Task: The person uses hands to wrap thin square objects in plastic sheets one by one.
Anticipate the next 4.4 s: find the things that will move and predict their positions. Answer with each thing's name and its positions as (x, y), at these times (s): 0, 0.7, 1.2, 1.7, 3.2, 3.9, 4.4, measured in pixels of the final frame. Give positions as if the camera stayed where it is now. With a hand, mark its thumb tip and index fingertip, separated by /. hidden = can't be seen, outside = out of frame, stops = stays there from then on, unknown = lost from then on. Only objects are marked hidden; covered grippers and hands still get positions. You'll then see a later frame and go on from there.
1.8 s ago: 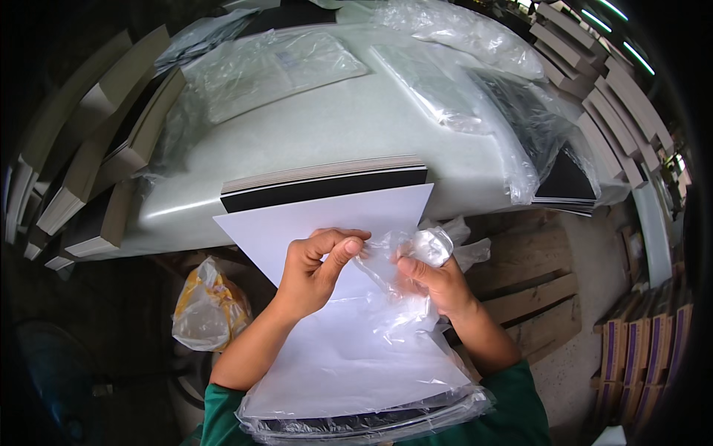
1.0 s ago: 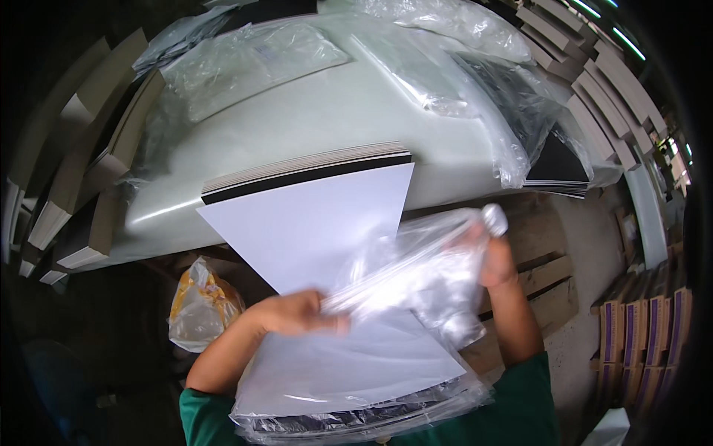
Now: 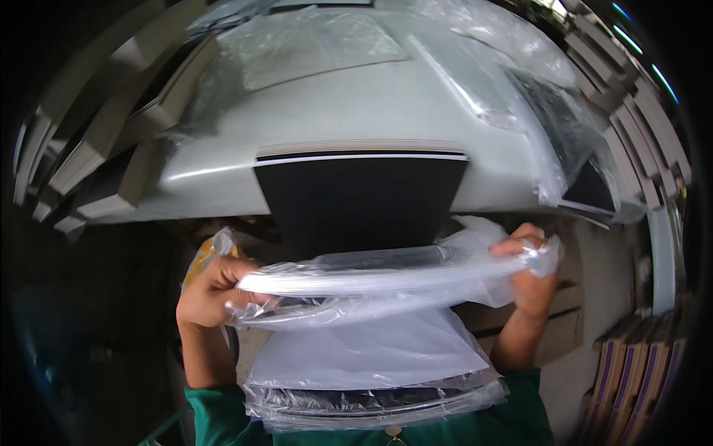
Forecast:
bunch of clear plastic bags: (535, 259) (429, 266) (432, 256) (391, 216) (456, 248) (474, 230) (465, 235)
black and white board: (373, 273) (362, 336) (375, 364) stops
black and white board: (360, 204) (360, 204) (360, 204) (360, 204) (360, 204) (360, 204) (359, 223)
clear plastic bag: (373, 284) (361, 341) (375, 369) stops
clear plastic bag: hidden hidden hidden hidden (382, 277) (356, 274) (355, 239)
left hand: (266, 296)/(268, 296) (301, 276)/(300, 280) (415, 344)/(422, 287) (355, 220)/(353, 223) (301, 254)/(313, 269) (271, 307)/(292, 310) (264, 244)/(259, 200)
right hand: (498, 260)/(496, 242) (415, 271)/(417, 275) (453, 225)/(352, 207) (387, 226)/(380, 201) (443, 267)/(435, 259) (445, 242)/(454, 206) (470, 221)/(461, 196)

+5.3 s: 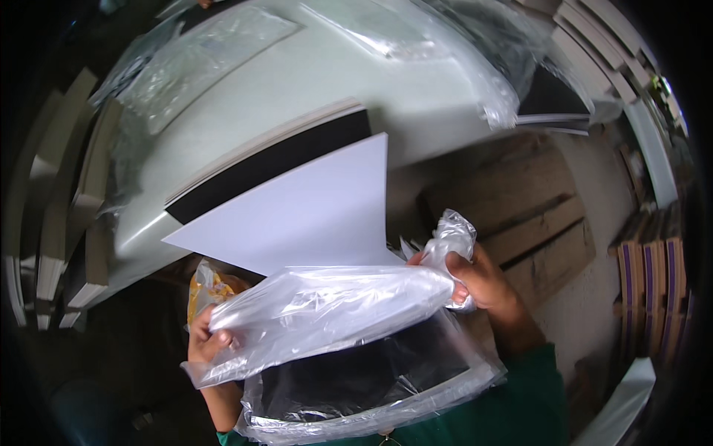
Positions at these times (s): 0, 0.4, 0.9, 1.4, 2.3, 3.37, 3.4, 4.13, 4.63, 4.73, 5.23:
bunch of clear plastic bags: (453, 248) (484, 270) (452, 249) (421, 244) (410, 237) (404, 228) (411, 223) (341, 210) (346, 201) (346, 198) (356, 237)
black and white board: (340, 307) (362, 321) (367, 332) (362, 328) (349, 333) (354, 329) stops
clear plastic bag: (329, 316) (353, 369) (345, 348) (354, 339) (367, 336) (377, 324) (381, 324) (351, 341) stops
left hand: (228, 333)/(230, 321) (234, 376)/(236, 342) (246, 363)/(248, 335) (265, 323)/(264, 304) (287, 290)/(287, 293) (283, 284)/(284, 282) (281, 285)/(282, 282) (312, 246)/(306, 237) (288, 241)/(290, 232) (289, 239)/(295, 235) (267, 231)/(289, 239)
right hand: (450, 270)/(422, 262) (472, 303)/(448, 295) (446, 275)/(431, 263) (408, 253)/(407, 260) (400, 247)/(399, 238) (398, 233)/(401, 220) (400, 229)/(404, 216) (323, 224)/(287, 191) (319, 219)/(319, 206) (322, 218)/(320, 208) (338, 254)/(330, 246)

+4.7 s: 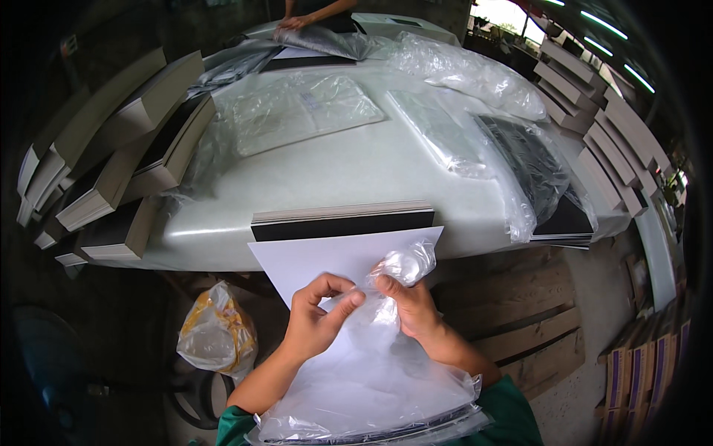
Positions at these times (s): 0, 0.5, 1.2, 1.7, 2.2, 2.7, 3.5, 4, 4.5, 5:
bunch of clear plastic bags: (401, 271) (399, 301) (429, 308) (457, 243) (495, 308) (432, 310) (404, 332) (435, 300) (399, 298) (372, 289)
black and white board: (340, 268) (340, 268) (340, 268) (346, 278) (371, 360) (360, 388) (368, 381) (367, 391) stops
clear plastic bag: hidden (351, 299) (343, 302) (341, 256) (375, 355) (356, 394) (356, 387) (352, 384) (366, 397) (366, 397)
left hand: (353, 288)/(354, 287) (338, 278)/(351, 289) (257, 280)/(277, 279) (256, 259)/(253, 241) (274, 357)/(280, 345) (288, 321)/(291, 322) (283, 323)/(285, 323) (292, 329)/(293, 326) (375, 343)/(366, 319) (336, 277)/(340, 283)
right hand: (381, 281)/(378, 273) (385, 309)/(377, 303) (421, 330)/(411, 317) (456, 241)/(456, 221) (468, 338)/(454, 316) (419, 313)/(415, 313) (397, 335)/(405, 330) (421, 303)/(419, 308) (415, 282)/(371, 228) (371, 282)/(364, 274)

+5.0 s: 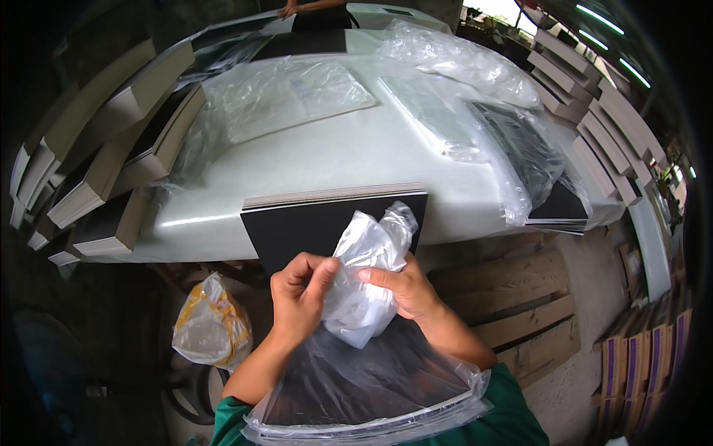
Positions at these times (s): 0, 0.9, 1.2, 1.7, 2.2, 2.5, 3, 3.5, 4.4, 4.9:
bunch of clear plastic bags: (368, 273) (368, 275) (369, 276) (379, 273) (395, 275) (402, 281) (478, 232) (452, 254) (460, 265) (416, 299)
black and white board: (312, 236) (312, 236) (312, 236) (312, 236) (312, 236) (312, 236) (312, 236) (312, 236) (349, 297) (352, 360)
clear plastic bag: hidden hidden hidden hidden hidden (345, 276) (398, 307) (339, 300) (348, 300) (351, 364)
left hand: (330, 261)/(334, 268) (340, 277)/(340, 278) (336, 271)/(336, 278) (349, 285)/(344, 282) (339, 274)/(338, 272) (325, 263)/(327, 268) (324, 350)/(323, 342) (231, 350)/(244, 336) (267, 289)/(277, 287) (295, 316)/(299, 314)
right hand: (366, 266)/(359, 258) (363, 272)/(357, 255) (367, 264)/(363, 250) (365, 274)/(365, 259) (385, 275)/(379, 281) (382, 301)/(383, 298) (472, 248)/(453, 251) (432, 253)/(435, 243) (451, 280)/(436, 266) (402, 304)/(397, 309)

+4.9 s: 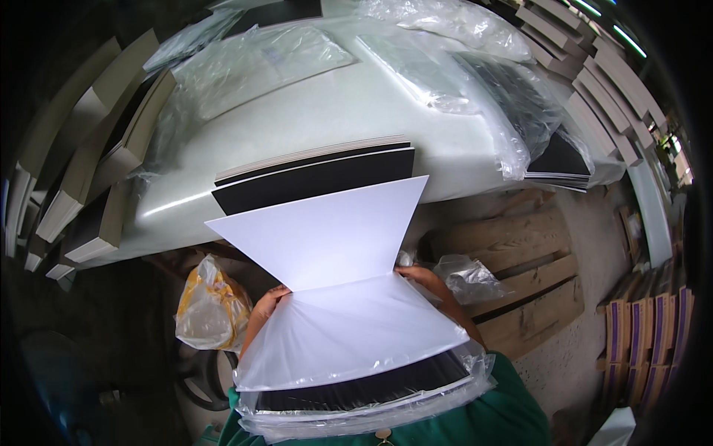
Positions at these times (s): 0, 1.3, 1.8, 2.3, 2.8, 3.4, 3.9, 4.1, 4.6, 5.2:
bunch of clear plastic bags: (410, 261) (380, 219) (388, 217) (448, 212) (457, 217) (487, 254) (411, 261) (403, 256) (374, 236) (361, 221)
black and white board: (329, 234) (329, 234) (329, 234) (329, 234) (329, 234) (331, 272) (345, 312) (348, 329) (348, 348) (348, 348)
clear plastic bag: hidden hidden (342, 246) (356, 265) (363, 270) (334, 274) (344, 317) (348, 333) (348, 353) (348, 353)
left hand: (289, 292)/(293, 290) (331, 232)/(332, 232) (311, 222)/(316, 230) (274, 271)/(293, 271) (261, 313)/(281, 306) (237, 300)/(240, 302) (270, 291)/(276, 290) (284, 295)/(286, 293) (355, 270)/(346, 246) (304, 233)/(310, 238)
right hand: (396, 268)/(392, 273) (358, 224)/(358, 209) (365, 237)/(358, 236) (433, 234)/(419, 223) (443, 253)/(414, 216) (444, 231)/(441, 215) (398, 268)/(395, 269) (390, 266)/(391, 267) (377, 226)/(319, 196) (344, 214)/(341, 216)

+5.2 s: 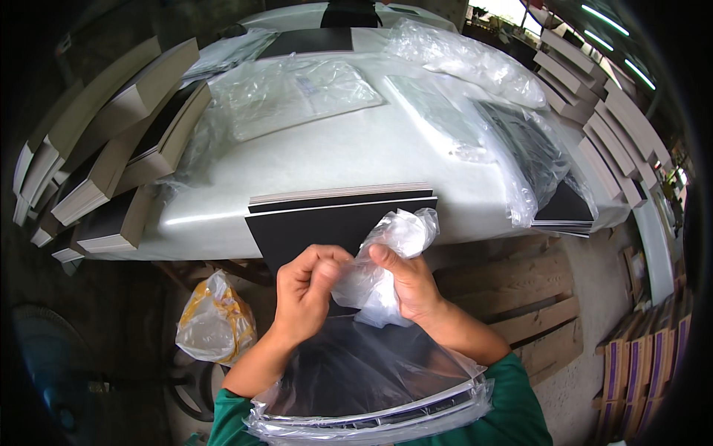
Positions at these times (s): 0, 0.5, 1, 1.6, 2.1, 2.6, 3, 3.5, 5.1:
bunch of clear plastic bags: (392, 256) (409, 261) (433, 244) (438, 282) (477, 242) (451, 283) (506, 285) (416, 298) (418, 239)
black and white board: (317, 234) (317, 234) (317, 234) (317, 234) (317, 234) (336, 279) (362, 321) (354, 355) (358, 354)
clear plastic bag: hidden hidden (383, 294) (338, 286) (346, 268) (336, 289) (363, 322) (354, 359) (358, 359)
left hand: (340, 261)/(343, 266) (351, 270)/(347, 254) (353, 297)/(354, 298) (255, 251)/(266, 253) (244, 288)/(247, 279) (262, 279)/(254, 264) (272, 329)/(273, 323) (297, 317)/(300, 316) (337, 231)/(341, 236)
right hand: (379, 248)/(373, 249) (387, 268)/(385, 274) (406, 270)/(405, 263) (436, 319)/(417, 303) (445, 241)/(450, 227) (444, 263)/(445, 242) (462, 298)/(458, 270) (404, 306)/(399, 306) (400, 241)/(386, 249)

